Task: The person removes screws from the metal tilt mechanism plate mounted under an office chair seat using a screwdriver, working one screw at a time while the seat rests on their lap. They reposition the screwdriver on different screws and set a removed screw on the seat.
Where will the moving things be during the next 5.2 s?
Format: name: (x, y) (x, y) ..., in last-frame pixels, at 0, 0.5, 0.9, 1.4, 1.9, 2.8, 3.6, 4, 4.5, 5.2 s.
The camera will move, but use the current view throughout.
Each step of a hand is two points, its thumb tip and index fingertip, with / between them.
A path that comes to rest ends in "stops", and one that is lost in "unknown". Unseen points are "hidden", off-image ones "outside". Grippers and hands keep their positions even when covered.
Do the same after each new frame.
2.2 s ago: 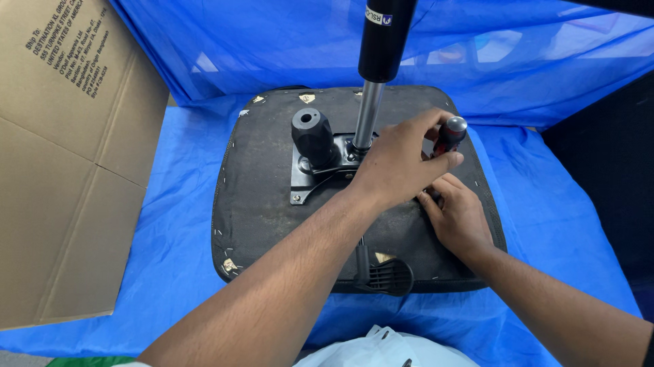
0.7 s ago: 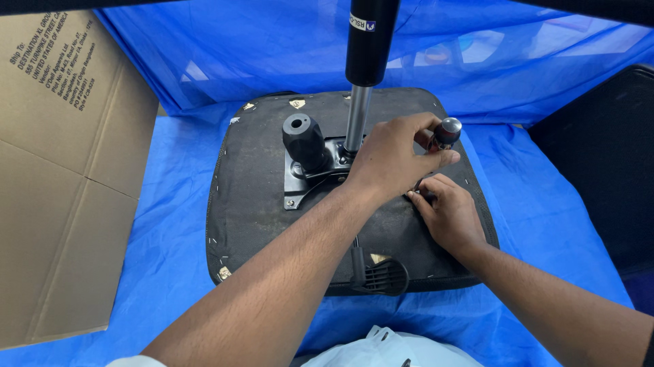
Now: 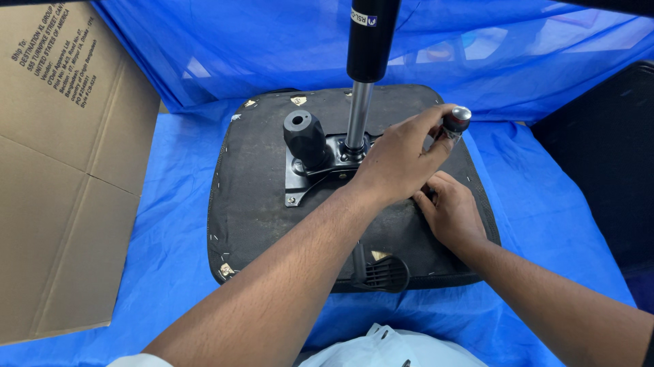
red and black screwdriver: (446, 138) (440, 149) (426, 152) (437, 147) (419, 140) (417, 139) (416, 140) (423, 142) (426, 141) (430, 146)
left hand: (456, 139)/(455, 110) (466, 159)/(444, 140) (454, 164)/(437, 125) (451, 156)/(440, 134) (440, 147)/(419, 119) (425, 144)/(424, 121) (434, 140)/(423, 126) (447, 144)/(423, 131) (446, 142)/(436, 123) (456, 155)/(433, 137)

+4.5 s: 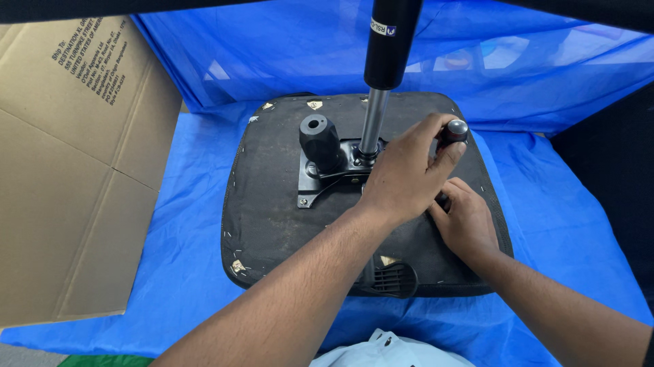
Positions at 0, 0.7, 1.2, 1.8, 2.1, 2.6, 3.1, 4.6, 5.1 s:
red and black screwdriver: (443, 147) (447, 152) (448, 145) (438, 140) (452, 146) (451, 148) (458, 154) (448, 143) (461, 149)
left hand: (464, 149)/(455, 128) (474, 161)/(451, 142) (463, 150)/(458, 129) (461, 138)/(442, 135) (481, 146)/(460, 134) (473, 152)/(456, 136) (480, 158)/(463, 137) (463, 148)/(454, 144) (475, 156)/(471, 120)

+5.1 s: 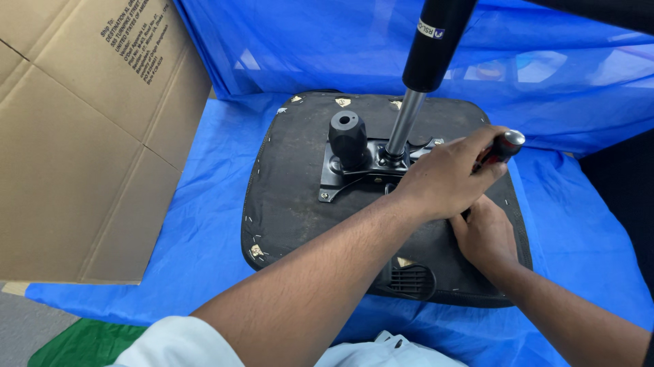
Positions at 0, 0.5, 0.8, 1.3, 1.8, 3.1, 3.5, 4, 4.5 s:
red and black screwdriver: (490, 159) (489, 167) (479, 163) (485, 162) (496, 161) (493, 159) (506, 148) (494, 161) (495, 157)
left hand: (506, 167)/(503, 130) (517, 183)/(495, 155) (498, 177)/(487, 154) (505, 175)/(499, 140) (528, 169)/(501, 143) (517, 166)/(500, 144) (505, 163)/(503, 155) (523, 173)/(512, 132) (497, 173)/(497, 147)

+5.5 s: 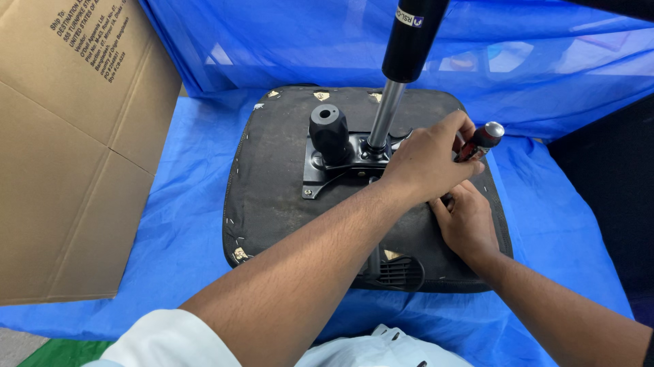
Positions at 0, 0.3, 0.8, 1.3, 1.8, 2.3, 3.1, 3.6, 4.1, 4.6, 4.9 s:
red and black screwdriver: (469, 153) (462, 150) (472, 140) (463, 143) (467, 139) (466, 137) (464, 146) (464, 145) (465, 138) (464, 143) (463, 137)
left hand: (483, 168)/(471, 142) (476, 164)/(468, 151) (484, 156)/(485, 125) (492, 154)/(475, 130) (488, 149)/(469, 130) (478, 148)/(473, 117) (487, 162)/(466, 137) (486, 158)/(459, 140) (484, 150)/(456, 135) (483, 153)/(462, 120) (486, 146)/(454, 139)
right hand: (429, 199)/(430, 192) (429, 200)/(432, 191) (428, 199)/(432, 190) (428, 196)/(430, 187) (429, 198)/(429, 188) (428, 197)/(430, 187) (423, 191)/(429, 175) (432, 192)/(433, 184) (431, 191)/(430, 186) (425, 189)/(425, 183) (425, 189)/(423, 183)

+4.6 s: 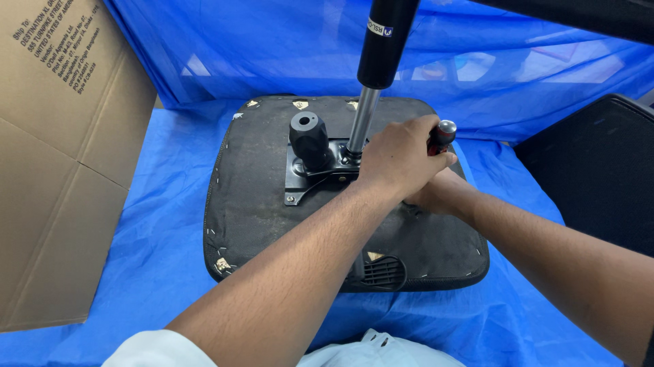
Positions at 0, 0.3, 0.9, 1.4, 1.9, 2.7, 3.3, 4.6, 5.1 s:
red and black screwdriver: (436, 147) (435, 141) (431, 133) hidden hidden hidden hidden (336, 187) (342, 187)
left hand: (454, 155)/(434, 125) (456, 149)/(427, 143) (443, 130)/(422, 127) (433, 123)/(415, 125) (438, 127)/(421, 125) (440, 128)/(420, 127) (444, 124)/(426, 123) (338, 195)/(324, 186) (339, 214)/(328, 212)
right hand: (404, 192)/(403, 186) (404, 193)/(402, 186) (408, 195)/(407, 186) (403, 196)/(407, 187) (403, 194)/(400, 188) (407, 193)/(404, 185) (407, 195)/(396, 183) (410, 198)/(414, 197) (404, 207)/(411, 198)

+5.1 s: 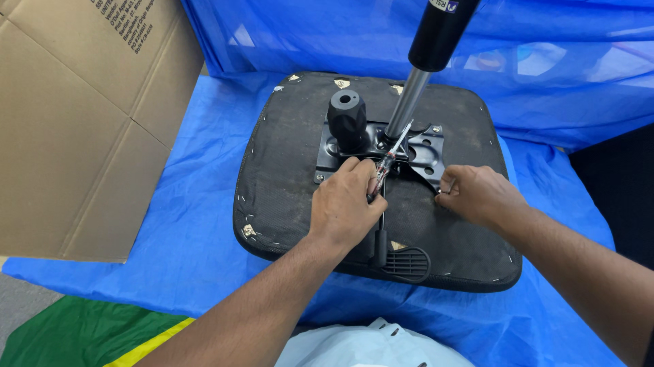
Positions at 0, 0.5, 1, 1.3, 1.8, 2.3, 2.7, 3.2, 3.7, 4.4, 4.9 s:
red and black screwdriver: (383, 170) (398, 172) stops
left hand: (376, 197)/(366, 194) (398, 194)/(391, 192) (400, 202)/(397, 198) stops

